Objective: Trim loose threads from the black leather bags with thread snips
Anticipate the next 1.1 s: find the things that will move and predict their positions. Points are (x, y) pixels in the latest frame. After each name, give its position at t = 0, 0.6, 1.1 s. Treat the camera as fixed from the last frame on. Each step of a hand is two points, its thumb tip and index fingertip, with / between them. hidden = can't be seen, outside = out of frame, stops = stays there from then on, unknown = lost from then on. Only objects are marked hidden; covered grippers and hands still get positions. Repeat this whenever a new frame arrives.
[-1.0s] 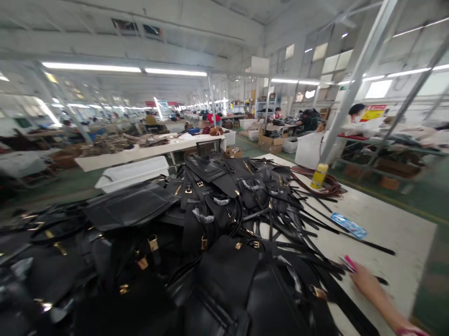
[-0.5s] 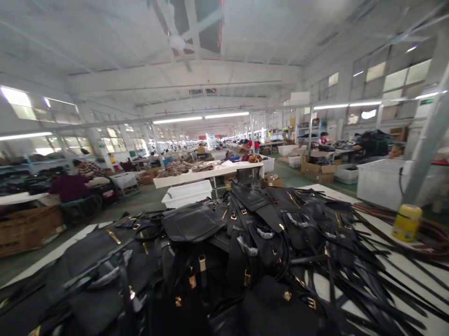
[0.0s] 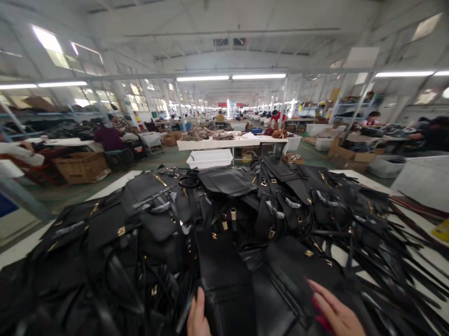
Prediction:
pink-handled thread snips: (320, 310) (214, 302) (218, 298)
black leather bag with gold clasp: (224, 289) (235, 297) (234, 298)
left hand: (198, 290)/(203, 288) (192, 302)/(195, 296) (193, 299)/(197, 291)
right hand: (303, 297)/(295, 286) (215, 310)/(208, 303) (221, 307)/(215, 311)

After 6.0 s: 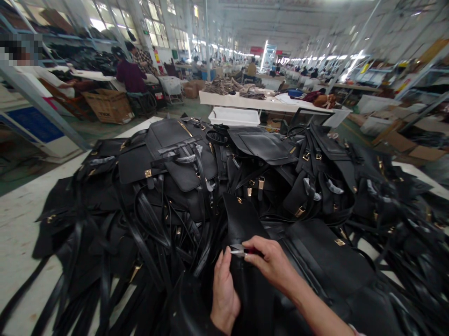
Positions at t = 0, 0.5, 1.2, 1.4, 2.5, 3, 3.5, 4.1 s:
pink-handled thread snips: (245, 252) (258, 244) (251, 256) (246, 255) (246, 249) (247, 284) outside (313, 283)
black leather bag with gold clasp: (248, 257) (246, 256) (247, 254) (248, 254) (250, 252) (247, 262) (249, 269) (224, 281)
black vacuum nozzle with hose: (190, 305) (190, 305) (190, 305) (190, 305) (190, 305) (190, 305) (214, 308) (291, 269)
left hand: (228, 250)/(231, 246) (231, 251)/(232, 245) (234, 260)/(231, 248) (234, 261)/(232, 250) (239, 260)/(236, 250) (224, 256)/(223, 252) (232, 273)/(227, 267) (200, 263)/(195, 250)
right hand: (248, 258)/(243, 253) (256, 248)/(253, 246) (252, 261)/(248, 258) (249, 260)/(244, 257) (249, 254)/(245, 254) outside outside/(223, 314) (298, 299)/(283, 251)

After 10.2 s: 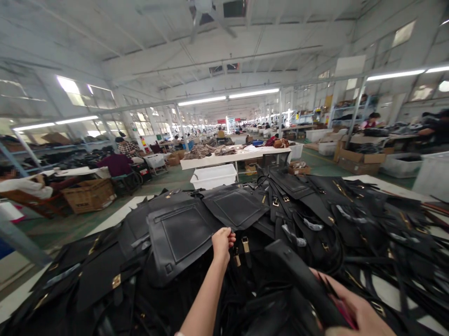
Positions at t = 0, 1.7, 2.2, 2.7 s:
pink-handled thread snips: (342, 309) hidden hidden outside
black leather bag with gold clasp: (309, 313) (309, 313) (309, 313) outside
black vacuum nozzle with hose: (303, 276) hidden hidden outside

